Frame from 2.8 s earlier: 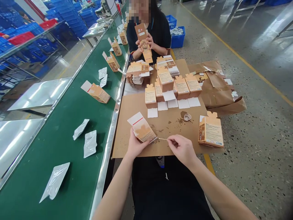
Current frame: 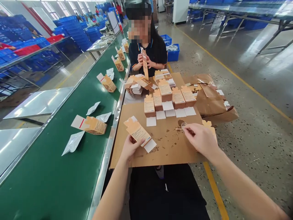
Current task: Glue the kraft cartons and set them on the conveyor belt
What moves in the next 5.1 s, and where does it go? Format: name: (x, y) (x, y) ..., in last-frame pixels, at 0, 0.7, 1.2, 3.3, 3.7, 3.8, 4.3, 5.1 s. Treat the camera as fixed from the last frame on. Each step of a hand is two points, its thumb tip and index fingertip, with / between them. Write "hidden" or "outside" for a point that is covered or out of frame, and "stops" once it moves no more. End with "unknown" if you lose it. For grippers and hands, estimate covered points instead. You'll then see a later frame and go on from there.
thin glue swab: (180, 129) (161, 147) (167, 153) (190, 126) (186, 126) (186, 125) (163, 155) (178, 158)
kraft carton: (139, 132) (144, 137) (147, 141) (93, 129) stops
kraft carton: hidden (145, 61) (145, 61) hidden (143, 136) (144, 135) (147, 137) (165, 147)
right hand: (183, 130)/(180, 133) (167, 148)/(165, 153) (174, 153)/(172, 159) (195, 127)/(193, 130) (190, 123)/(190, 128) (190, 123)/(190, 128) (165, 154)/(163, 159) (185, 159)/(183, 164)

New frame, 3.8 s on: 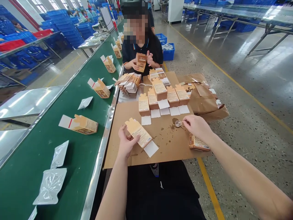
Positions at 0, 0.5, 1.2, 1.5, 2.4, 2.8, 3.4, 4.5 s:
thin glue swab: (181, 123) (158, 152) (172, 155) (173, 158) (169, 152) (184, 140) (181, 123) (159, 145)
kraft carton: (139, 133) (141, 135) (158, 144) (155, 145) (70, 157) (76, 140) stops
kraft carton: (144, 105) (144, 105) (144, 105) (144, 105) (144, 105) (144, 105) hidden (143, 130)
left hand: (139, 134)/(126, 125) (140, 138)/(134, 129) (151, 154)/(140, 143) (151, 154)/(141, 142) (87, 154)/(61, 162) (113, 127)/(110, 126) unknown
right hand: (184, 121)/(184, 126) (160, 152)/(158, 157) (179, 156)/(177, 161) (180, 158)/(178, 164) (177, 152)/(175, 157) (194, 143)/(190, 147) (185, 123)/(184, 127) (163, 145)/(160, 150)

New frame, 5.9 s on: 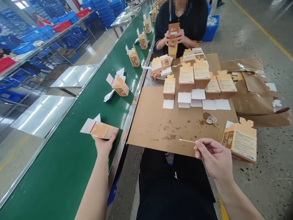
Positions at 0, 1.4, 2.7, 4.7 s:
thin glue swab: (187, 141) (219, 125) (188, 138) (220, 132)
kraft carton: (103, 131) (144, 56) stops
kraft carton: (174, 38) (166, 78) (180, 122) (119, 85)
kraft carton: hidden hidden (180, 33) (175, 73)
left hand: (115, 132)/(100, 130) (156, 86)/(154, 83) (175, 131)/(165, 119) (173, 77)/(168, 78)
right hand: (195, 141)/(194, 144) (227, 127)/(221, 131) (193, 139)/(190, 144) (234, 136)/(226, 140)

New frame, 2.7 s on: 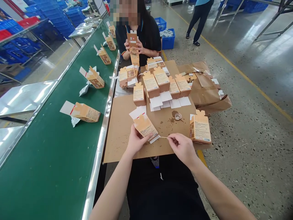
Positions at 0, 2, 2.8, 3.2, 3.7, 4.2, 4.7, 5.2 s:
thin glue swab: (164, 137) (184, 126) (174, 123) (154, 140) (167, 140) (168, 142) (169, 137) (181, 135)
kraft carton: (146, 126) (70, 81) stops
kraft carton: (133, 47) (138, 82) (128, 127) (128, 128) (141, 135) (92, 143) (43, 144) (43, 144)
kraft carton: hidden hidden (133, 45) (133, 45) (133, 45) (133, 45) (133, 45) (125, 79)
left hand: (152, 134)/(142, 125) (141, 84)/(138, 85) (143, 134)/(136, 127) (145, 135)/(136, 128) (149, 143)/(139, 135) (117, 143)/(103, 144) (91, 151)/(65, 155) unknown
right hand: (168, 137)/(167, 142) (193, 126)/(190, 131) (178, 123)/(176, 126) (157, 139)/(155, 144) (173, 139)/(172, 145) (174, 141)/(173, 146) (177, 137)/(175, 142) (190, 137)/(186, 141)

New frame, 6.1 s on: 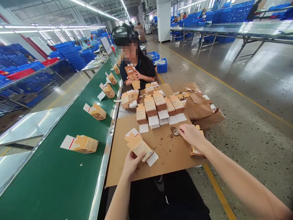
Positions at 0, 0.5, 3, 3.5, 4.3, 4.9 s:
thin glue swab: (178, 131) (158, 157) (187, 140) (179, 131) (164, 156) (173, 159)
kraft carton: (140, 146) (141, 145) (92, 129) stops
kraft carton: (132, 76) (132, 76) (129, 103) (142, 145) (143, 145) (150, 152)
left hand: (144, 151)/(141, 147) (147, 151)/(140, 146) (132, 109)/(131, 108) (149, 152)/(142, 144) (153, 155)/(142, 146) (156, 162)/(145, 155)
right hand: (180, 129)/(180, 134) (159, 157)/(158, 163) (196, 141)/(193, 145) (181, 130)/(181, 135) (167, 155)/(165, 161) (179, 158)/(178, 164)

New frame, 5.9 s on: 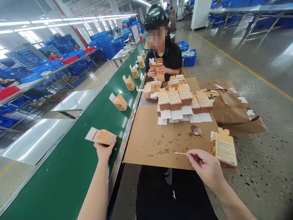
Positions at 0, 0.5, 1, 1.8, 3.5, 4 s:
thin glue swab: (181, 153) (204, 155) (205, 136) (174, 151) (182, 153) (193, 155)
kraft carton: (104, 137) (113, 126) stops
kraft carton: (164, 100) (164, 100) (161, 112) (154, 134) (103, 142) (107, 135)
left hand: (116, 140)/(101, 139) (140, 110)/(138, 109) unknown
right hand: (189, 153)/(188, 159) (217, 158)/(213, 162) (213, 139)/(209, 142) (180, 150)/(178, 154) (189, 153)/(188, 159) (203, 156)/(201, 161)

